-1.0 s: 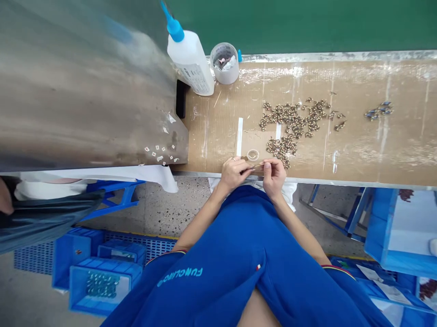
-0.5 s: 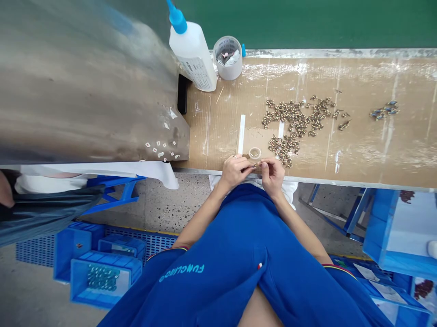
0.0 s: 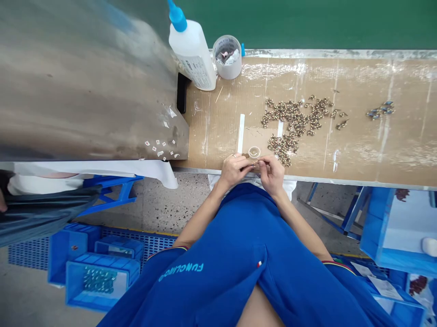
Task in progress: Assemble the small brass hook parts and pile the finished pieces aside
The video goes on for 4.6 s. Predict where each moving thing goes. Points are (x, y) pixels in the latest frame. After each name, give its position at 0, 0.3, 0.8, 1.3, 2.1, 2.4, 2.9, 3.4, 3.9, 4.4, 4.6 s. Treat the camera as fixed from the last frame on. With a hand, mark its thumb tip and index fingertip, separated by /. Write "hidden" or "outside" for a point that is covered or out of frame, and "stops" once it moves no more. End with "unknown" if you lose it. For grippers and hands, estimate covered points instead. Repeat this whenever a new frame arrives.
thin glue applicator stick: (256, 163) (256, 164) (256, 163) (260, 151) (257, 160) (256, 161) (260, 152) (254, 152) stops
small blue insert: (253, 165) (254, 166) (253, 165) (252, 162) (252, 163) (252, 163) (251, 162) (244, 163) (245, 162) (269, 154) (274, 152)
small brass hook part: hidden hidden hidden hidden hidden hidden hidden hidden (311, 133) (284, 153) (280, 153)
left hand: (255, 167)/(254, 166) (255, 167)/(254, 166) (255, 166)/(254, 165) (253, 164)/(254, 163) (253, 163)/(253, 162) (253, 163)/(253, 162) (253, 162)/(253, 161) (243, 163)/(248, 162) (244, 163)/(248, 166) (269, 157)/(263, 161) (272, 154)/(265, 161)
right hand: (261, 161)/(256, 163) (261, 161)/(256, 162) (260, 161)/(255, 162) (265, 152)/(260, 153) (260, 158)/(256, 161) (259, 159)/(254, 161) (266, 152)/(261, 154) (306, 136)/(304, 131) (315, 134)/(309, 136) (284, 154)/(285, 149) (281, 151)/(280, 147)

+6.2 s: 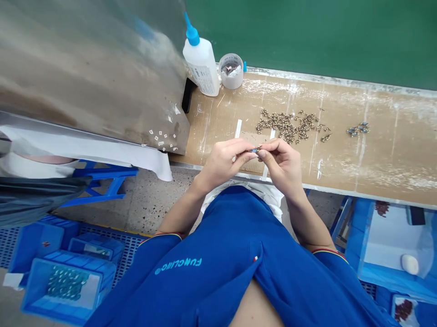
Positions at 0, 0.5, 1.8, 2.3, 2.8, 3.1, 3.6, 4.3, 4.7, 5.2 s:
small blue insert: hidden hidden hidden hidden hidden (190, 173) (224, 162) (224, 153) (227, 156) (239, 162)
left hand: (259, 155)/(256, 154) (251, 151)/(248, 159) unknown
right hand: (259, 151)/(259, 154) (252, 150)/(254, 157) (356, 148)/(360, 147) (352, 152)/(358, 154) (346, 154)/(356, 156) (345, 157)/(352, 155) (345, 155)/(350, 155) (345, 159)/(348, 154) (319, 153)/(319, 152) (252, 153)/(252, 153)

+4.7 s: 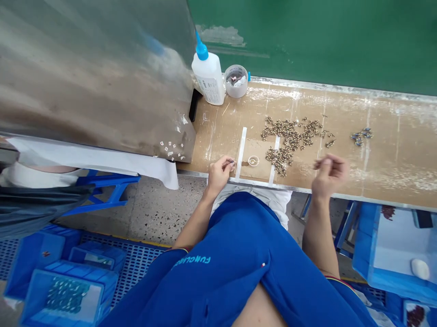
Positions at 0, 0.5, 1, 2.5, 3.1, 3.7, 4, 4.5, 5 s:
small blue insert: (234, 163) (245, 169) (248, 169) stops
left hand: (232, 164)/(234, 163) (246, 171)/(245, 173) (247, 171)/(247, 173) stops
right hand: (325, 160)/(325, 159) (258, 161)/(258, 160) (255, 159)/(250, 162) (258, 163)/(255, 166) (255, 165)/(251, 169) (260, 160)/(256, 162) (255, 160)/(252, 162) (257, 165)/(253, 169) (255, 166)/(251, 169)

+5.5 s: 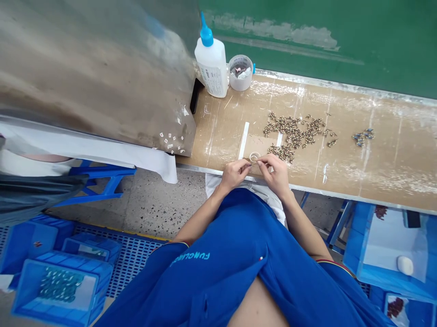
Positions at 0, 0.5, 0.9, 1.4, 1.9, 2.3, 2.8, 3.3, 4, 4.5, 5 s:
small blue insert: (251, 164) (247, 161) (241, 159) (243, 161) (254, 164) (258, 164) (258, 164) (260, 164) (263, 167) (262, 172) (260, 171)
small brass hook part: hidden hidden hidden (303, 147) (293, 157) (263, 163) (260, 164) (263, 164) (266, 167) (264, 172) (262, 171)
left hand: (249, 166)/(250, 168) (248, 164)/(246, 166) (241, 160)/(237, 164) (244, 161)/(240, 159) (255, 164)/(249, 167) (256, 165)/(252, 171) (254, 165)/(251, 172) (260, 163)/(256, 170) (263, 166)/(261, 170) (262, 171)/(257, 177) (260, 170)/(257, 176)
right hand: (258, 161)/(255, 165) (260, 157)/(257, 153) (310, 149)/(305, 147) (306, 147)/(301, 148) (295, 156)/(291, 155) (263, 162)/(259, 162) (260, 163)/(259, 164) (261, 164)/(261, 167) (268, 166)/(264, 167) (265, 172)/(262, 175) (265, 172)/(262, 174)

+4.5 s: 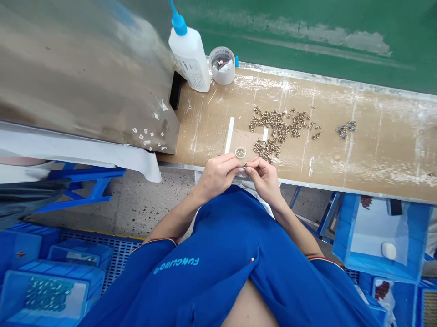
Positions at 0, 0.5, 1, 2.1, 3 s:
small blue insert: (243, 167) (241, 167) (242, 167) (249, 159) (252, 166)
small brass hook part: (245, 167) (243, 167) (246, 166) (251, 159) (256, 165)
left hand: (242, 166)/(239, 173) (241, 166)/(239, 172) (244, 167)/(243, 172) (248, 161)/(249, 164) (252, 163)/(247, 172)
right hand: (244, 167)/(245, 171) (244, 166)/(243, 170) (246, 167)/(246, 169) (253, 160)/(251, 159) (253, 167)/(257, 171)

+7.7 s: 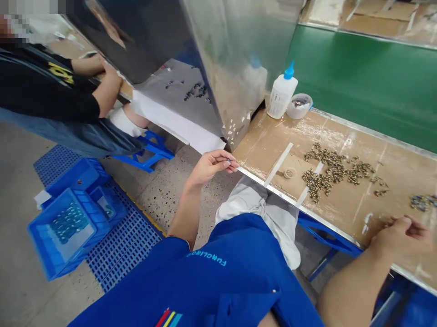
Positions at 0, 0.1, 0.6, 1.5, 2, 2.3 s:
small blue insert: (231, 163) (241, 163) (281, 170) (283, 173) stops
left hand: (233, 164)/(234, 162) (244, 164)/(244, 163) (283, 174)/(281, 173) (286, 174)/(279, 178) stops
right hand: (395, 211)/(406, 219) (399, 214)/(408, 220) (405, 213)/(406, 215) (293, 170)/(290, 171) (294, 169)/(290, 172) (306, 167)/(301, 171)

